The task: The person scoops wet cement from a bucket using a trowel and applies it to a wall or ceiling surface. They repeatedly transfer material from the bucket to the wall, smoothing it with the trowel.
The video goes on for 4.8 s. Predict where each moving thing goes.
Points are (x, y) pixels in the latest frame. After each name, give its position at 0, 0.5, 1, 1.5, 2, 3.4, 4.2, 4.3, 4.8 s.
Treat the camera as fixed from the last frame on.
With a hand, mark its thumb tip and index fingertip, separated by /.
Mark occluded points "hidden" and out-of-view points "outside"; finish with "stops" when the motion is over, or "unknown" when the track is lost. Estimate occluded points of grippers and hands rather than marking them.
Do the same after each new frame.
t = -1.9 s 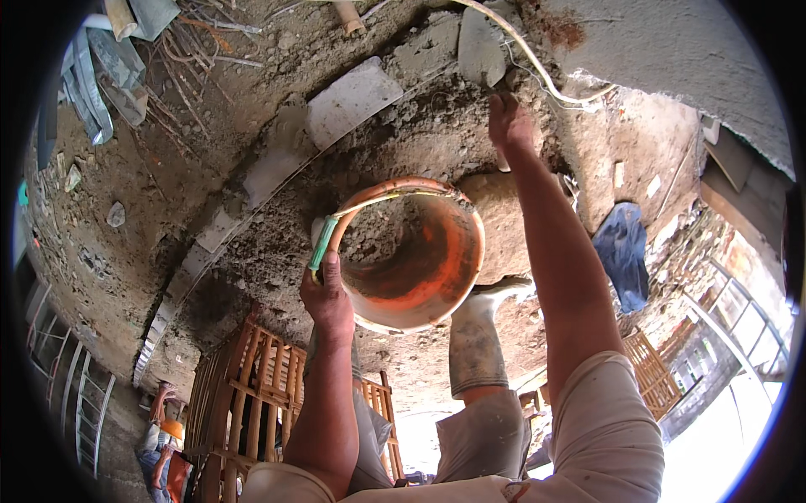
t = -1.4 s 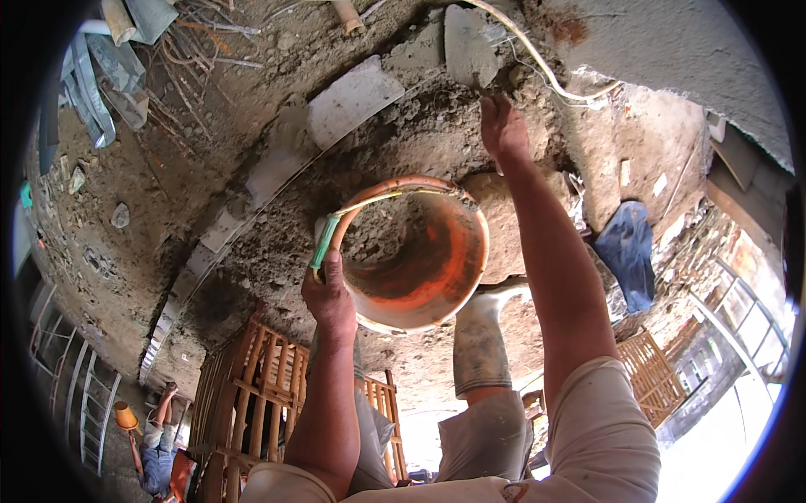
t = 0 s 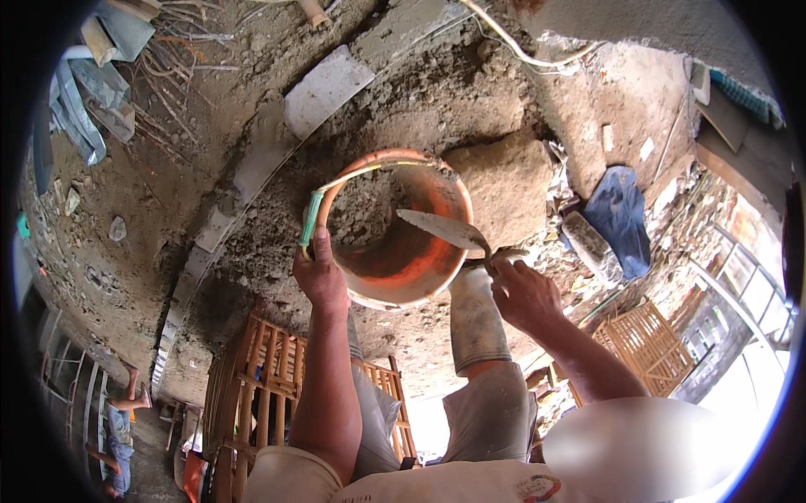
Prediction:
metal trowel with wooden handle: (453, 233) (410, 228) (380, 249) (391, 248) (469, 88) (467, 30) (403, 73) (425, 46) (464, 100)
right hand: (496, 283)/(498, 263) (444, 261)/(441, 248) (412, 283)/(409, 275) (441, 279)/(433, 265) (492, 156)/(493, 137) (468, 71)/(471, 74) (437, 106)/(441, 103) (450, 89)/(454, 87) (484, 178)/(484, 159)

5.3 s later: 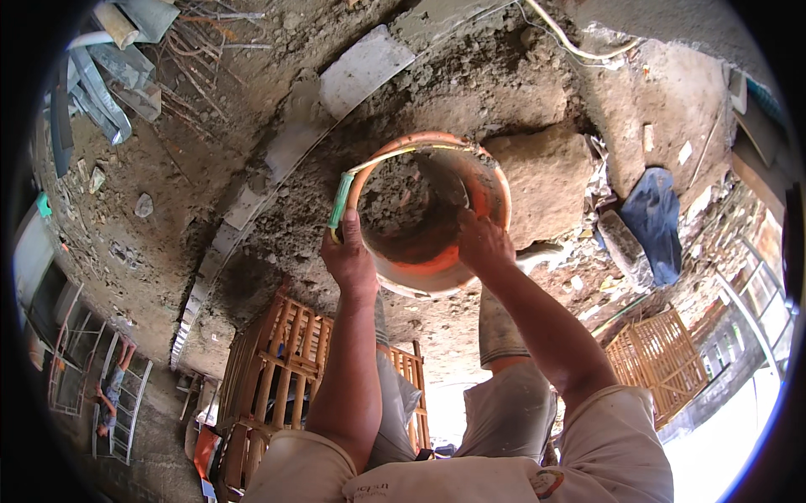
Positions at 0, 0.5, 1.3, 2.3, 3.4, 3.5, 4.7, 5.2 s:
metal trowel with wooden handle: (451, 189) (421, 217) (516, 21) (507, 15) (487, 14) (513, 3) (510, 6) (440, 6)
right hand: (464, 235)/(466, 217) (459, 265)/(457, 246) (513, 65)/(523, 56) (493, 49)/(506, 51) (488, 53)/(495, 58) (507, 40)/(509, 47) (530, 82)/(532, 53) (493, 63)/(494, 46)

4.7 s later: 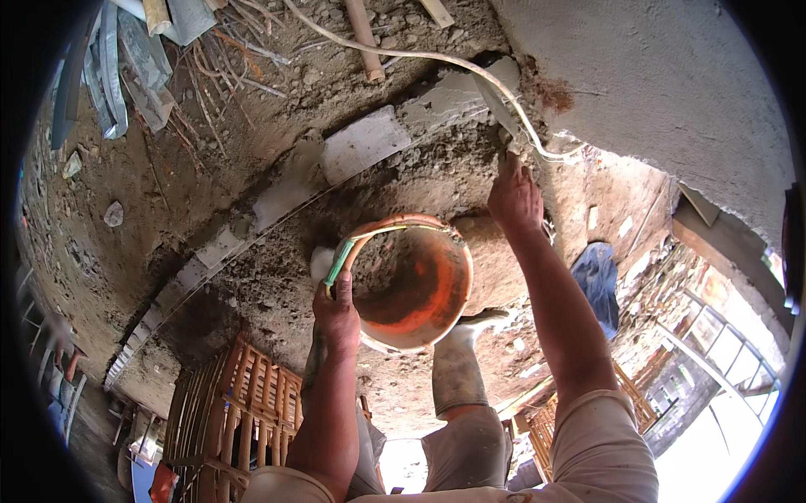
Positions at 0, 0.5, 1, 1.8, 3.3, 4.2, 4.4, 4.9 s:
metal trowel with wooden handle: (500, 111) (445, 103) (426, 115) (497, 197) (547, 129) (526, 171) (490, 100) (501, 91)
right hand: (504, 179)/(509, 153) (478, 161)/(480, 145) (462, 172)/(461, 158) (498, 273)/(504, 249) (580, 193)/(572, 184) (549, 250)/(549, 216) (522, 173)/(521, 150) (505, 122)/(512, 113)

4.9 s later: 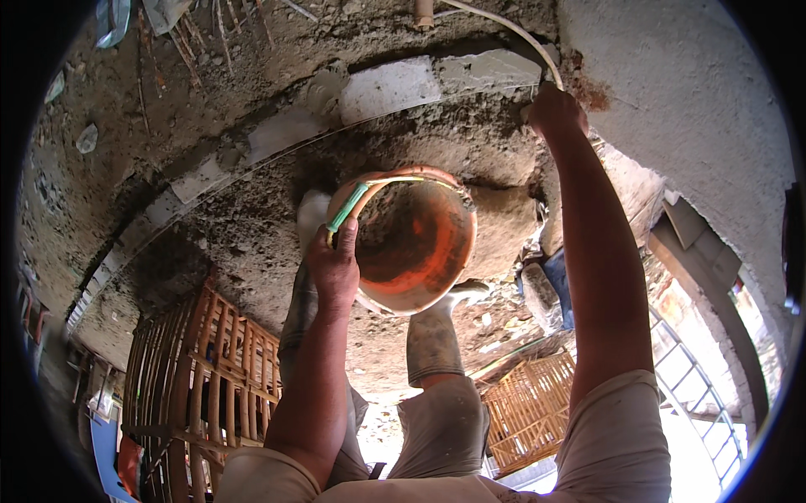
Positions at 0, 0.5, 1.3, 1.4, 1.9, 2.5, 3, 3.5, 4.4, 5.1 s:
metal trowel with wooden handle: (545, 75) (546, 68) (529, 64) (502, 54) (457, 234) (371, 253) (443, 236) (586, 92) (551, 50) (558, 65)
left hand: (350, 218)/(348, 226) (354, 218)/(350, 227) (351, 217)/(349, 223) (353, 216)/(350, 224) (342, 215)/(340, 224) (335, 218)/(328, 215) (327, 219)/(323, 218) (330, 216)/(329, 214) (334, 217)/(334, 223) (341, 217)/(339, 225)
right hand: (542, 105)/(548, 98) (547, 110)/(549, 100) (532, 101)/(536, 96) (525, 105)/(528, 103) (482, 312)/(489, 285) (396, 281)/(397, 284) (489, 301)/(478, 282) (596, 129)/(592, 116) (582, 92)/(582, 92) (571, 99)/(571, 98)

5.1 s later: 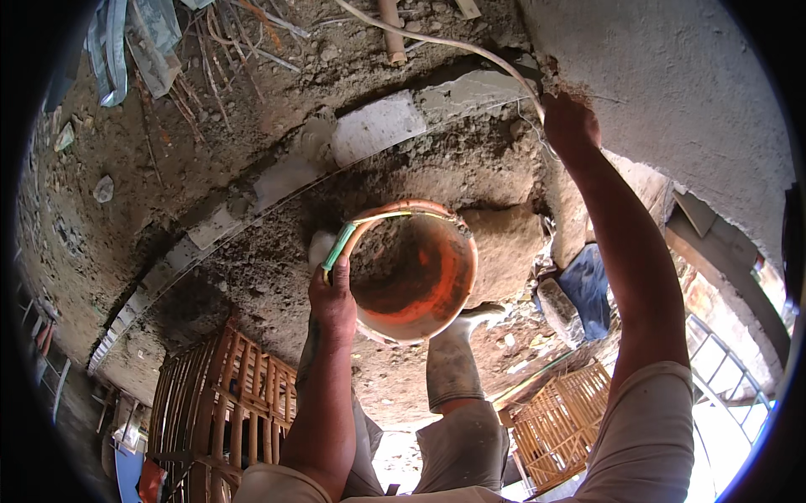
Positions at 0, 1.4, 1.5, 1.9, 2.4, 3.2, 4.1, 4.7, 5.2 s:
orange bucket with green handle grip: (408, 272) (409, 270) (406, 272) (405, 274) (407, 274) (412, 281) (418, 287) stops
metal trowel with wooden handle: (533, 75) (472, 146) (468, 126) (502, 106) (503, 158) (419, 265) (403, 294) (427, 250) (442, 241)
left hand: (340, 256)/(342, 263) (339, 253)/(338, 255) (338, 255)/(336, 258) (335, 259)/(334, 258) (337, 258)/(337, 255) (348, 269)/(343, 265) (365, 274)/(362, 271) (369, 274)/(365, 271) (390, 285)/(384, 281)
right hand: (551, 107)/(552, 106) (483, 209)/(493, 194) (481, 180)/(488, 172) (506, 145)/(505, 145) (506, 225)/(519, 207) (443, 302)/(440, 289) (444, 311)/(437, 300) (450, 287)/(452, 280) (459, 281)/(463, 271)

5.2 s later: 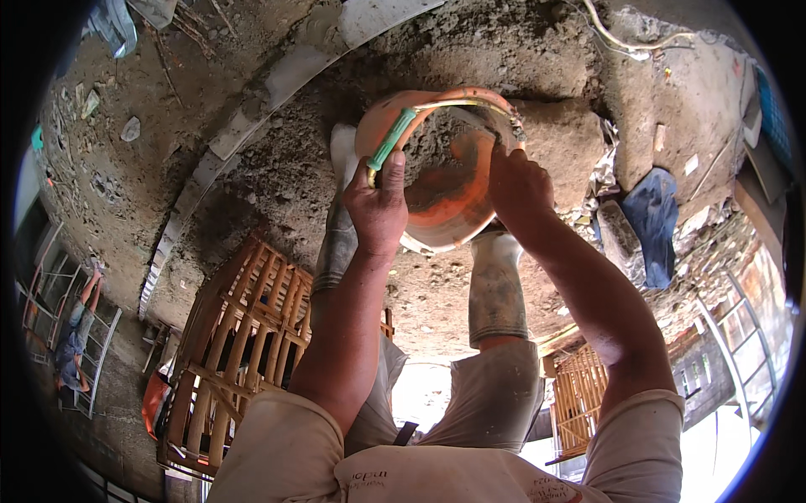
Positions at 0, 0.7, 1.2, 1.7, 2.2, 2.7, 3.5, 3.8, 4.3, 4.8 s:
orange bucket with green handle grip: (441, 171) (432, 165) (427, 161) (428, 157) (430, 158) (423, 159) (425, 161) (423, 160) (420, 158) (424, 190)
metal trowel with wooden handle: (479, 123) (407, 173) (453, 157) outside (500, 160) (437, 167) (437, 181) (516, 36) outside (514, 223)
left hand: (399, 157)/(397, 157) (350, 149)/(355, 148) (339, 149)/(345, 152) (347, 149)/(354, 150) (350, 148)/(357, 153) (340, 150)/(347, 153) (337, 151)/(340, 153) (345, 150)/(348, 155) (350, 146)/(357, 155) (383, 197)/(371, 194)
right hand: (500, 173)/(506, 163) (435, 215)/(432, 198) (522, 215)/(509, 189) (544, 36)/(526, 13) (549, 230)/(548, 198) (484, 200)/(478, 181) (504, 219)/(494, 199) (564, 124)/(553, 90) (549, 77)/(551, 49) (533, 307)/(539, 288)

